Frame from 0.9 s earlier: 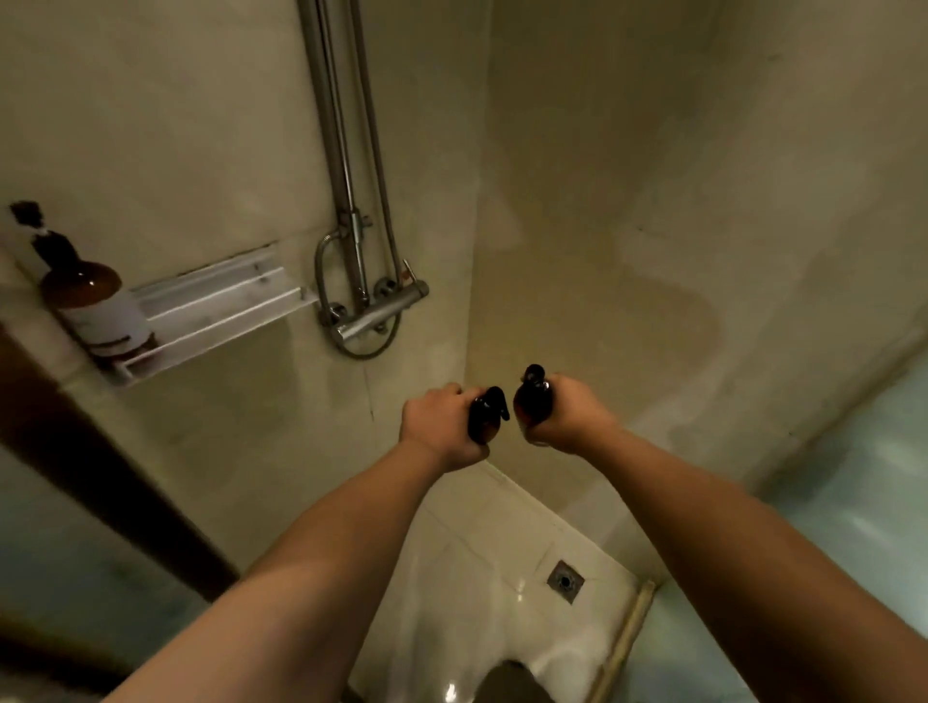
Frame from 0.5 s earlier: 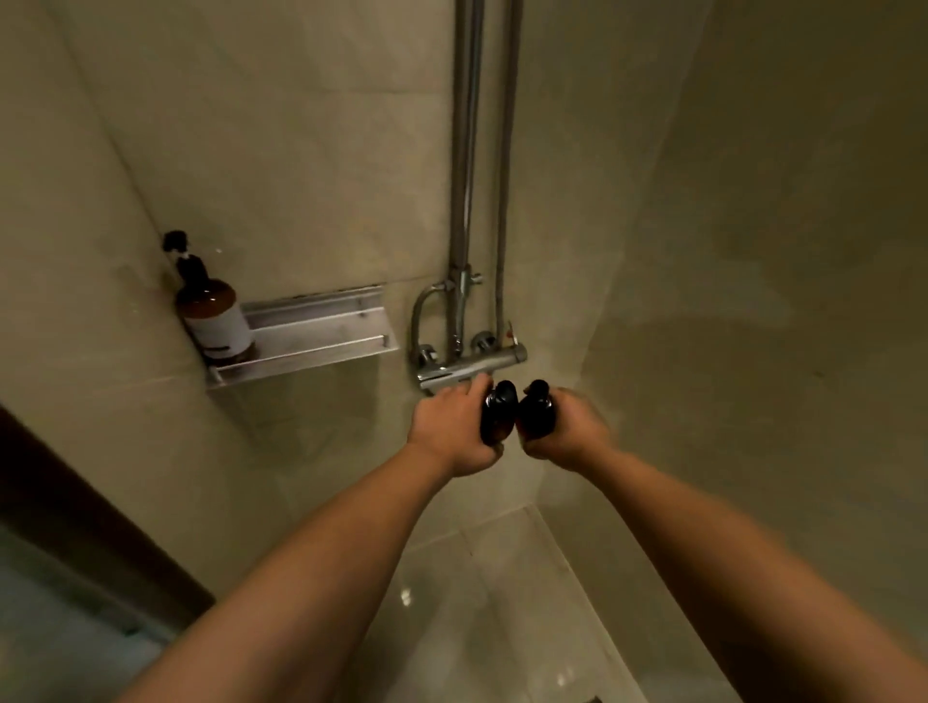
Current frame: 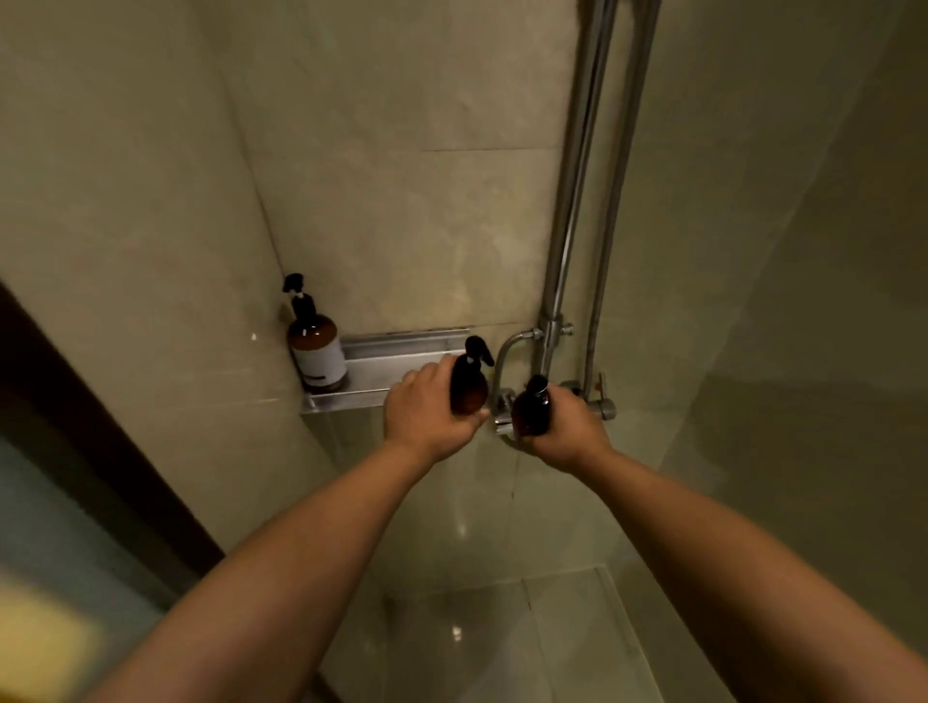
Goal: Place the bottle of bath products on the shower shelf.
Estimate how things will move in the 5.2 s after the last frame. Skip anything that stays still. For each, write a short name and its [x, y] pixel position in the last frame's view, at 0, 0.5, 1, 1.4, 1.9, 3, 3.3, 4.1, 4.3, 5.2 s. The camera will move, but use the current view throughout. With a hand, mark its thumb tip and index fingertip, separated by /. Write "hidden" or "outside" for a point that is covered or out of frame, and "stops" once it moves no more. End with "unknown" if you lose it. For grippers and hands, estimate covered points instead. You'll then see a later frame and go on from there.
amber pump bottle with yellow label: [465, 388] [433, 327] [401, 323] [408, 328] [409, 342] [405, 339] [385, 342] [373, 340] stops
amber pump bottle with black label: [532, 415] [479, 321] [465, 307] [451, 314] [447, 334] [443, 334] [424, 335] [410, 334] stops
left hand: [488, 409]/[458, 365] [454, 341]/[424, 297] [427, 320]/[385, 290] [428, 332]/[400, 295] [425, 345]/[393, 306] [416, 361]/[411, 314] [392, 362]/[388, 315] [389, 372]/[375, 317] [396, 369]/[377, 317] [387, 372]/[369, 322]
right hand: [513, 439]/[522, 399] [466, 342]/[476, 291] [449, 318]/[459, 273] [438, 323]/[450, 280] [432, 338]/[440, 297] [452, 359]/[444, 318] [430, 361]/[422, 319] [423, 366]/[410, 319] stops

